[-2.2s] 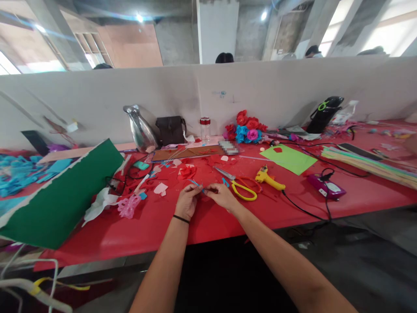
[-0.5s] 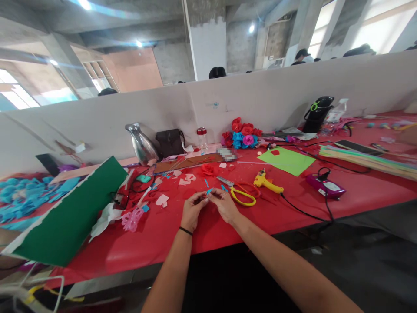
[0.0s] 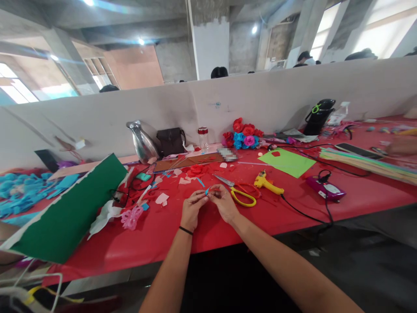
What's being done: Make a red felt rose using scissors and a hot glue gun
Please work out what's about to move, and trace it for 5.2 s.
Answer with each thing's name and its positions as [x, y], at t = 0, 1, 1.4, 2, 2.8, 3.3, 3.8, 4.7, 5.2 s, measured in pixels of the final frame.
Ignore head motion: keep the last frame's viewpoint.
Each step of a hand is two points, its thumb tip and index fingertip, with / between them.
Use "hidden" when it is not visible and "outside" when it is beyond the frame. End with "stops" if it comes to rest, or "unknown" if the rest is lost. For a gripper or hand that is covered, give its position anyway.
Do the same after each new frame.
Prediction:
red rose with blue stem: [197, 177] [202, 179] [204, 186] [208, 185] [202, 179] [204, 180] [209, 176] [207, 177] [204, 179]

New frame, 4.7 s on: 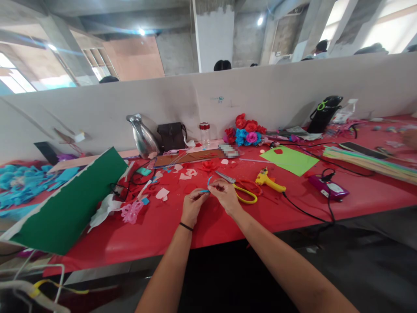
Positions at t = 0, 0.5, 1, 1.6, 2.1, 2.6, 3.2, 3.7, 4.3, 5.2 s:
right hand: [209, 187]/[209, 188] [211, 187]/[209, 187] [207, 195]/[205, 194] [206, 195]/[205, 194] [209, 193]/[208, 189] [208, 187]/[208, 189] [206, 186]/[207, 191] [206, 192]/[204, 193] [207, 193]/[205, 194] [210, 189]/[209, 189]

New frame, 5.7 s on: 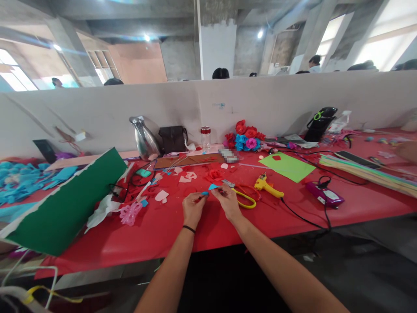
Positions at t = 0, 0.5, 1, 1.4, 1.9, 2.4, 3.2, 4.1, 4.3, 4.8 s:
yellow and red handled scissors: [241, 196] [241, 196] [241, 196] [241, 196] [241, 196] [241, 196] [235, 194] [248, 212] [247, 213] [247, 209]
left hand: [206, 195]/[208, 197] [208, 196]/[210, 198] [206, 196]/[207, 196] [206, 196]/[207, 196] [206, 195]/[207, 194] [206, 196]/[207, 196] [199, 193]/[199, 193] [190, 197]/[193, 195] stops
right hand: [212, 191]/[212, 191] [211, 191]/[212, 193] [216, 188]/[216, 187] [215, 184]/[216, 186] [218, 185]/[216, 186] [207, 191]/[206, 192] [238, 197]/[234, 189] [245, 223]/[241, 206] [244, 224]/[241, 210] [244, 211]/[241, 202]

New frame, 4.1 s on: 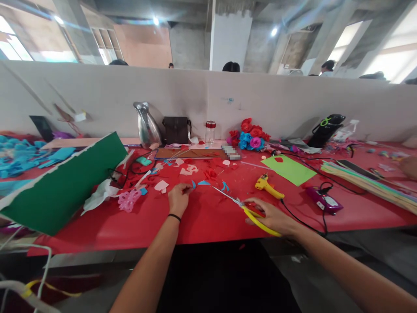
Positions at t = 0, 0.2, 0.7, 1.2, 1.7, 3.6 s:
red rose with blue stem: [208, 178] [209, 180] [208, 178] [197, 171] [215, 161] [259, 117]
yellow and red handled scissors: [248, 210] [246, 210] [245, 206] [230, 191] [233, 200] [233, 200]
left hand: [190, 189]/[192, 188] [191, 189]/[193, 188] [191, 189]/[193, 188] [191, 182]/[191, 181] [214, 177]/[212, 176] [206, 172]/[206, 169]
right hand: [245, 220]/[241, 203] [244, 220]/[241, 206] [244, 208]/[241, 199] [232, 190]/[229, 184] [216, 171]/[215, 171] [253, 122]/[254, 123]

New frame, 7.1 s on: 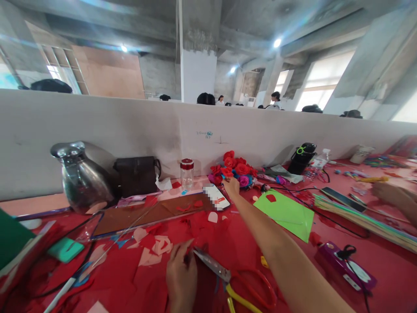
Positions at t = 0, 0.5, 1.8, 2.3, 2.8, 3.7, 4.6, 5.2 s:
red rose with blue stem: [229, 169] hidden hidden [236, 194] [238, 198] [245, 203] stops
yellow and red handled scissors: [235, 283] [235, 283] [235, 283] [235, 283] [235, 283] [235, 283] [251, 267] [244, 296]
right hand: [221, 180]/[223, 179] [219, 183]/[221, 181] [209, 182]/[211, 181] [242, 193]/[239, 193] [246, 196]/[241, 192] [254, 307]/[244, 288] [262, 301]/[252, 269] outside/[251, 283]

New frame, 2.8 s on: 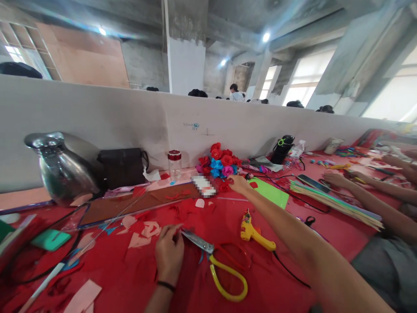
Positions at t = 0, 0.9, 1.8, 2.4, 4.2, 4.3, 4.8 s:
yellow and red handled scissors: [218, 259] [218, 259] [231, 241] [225, 266] [229, 267] [228, 266] [225, 257]
right hand: [230, 184]/[226, 181] [232, 271]/[225, 258] [238, 264]/[232, 242] [236, 288]/[230, 254] [234, 287]/[230, 264] [234, 287]/[230, 263] [235, 272]/[231, 257]

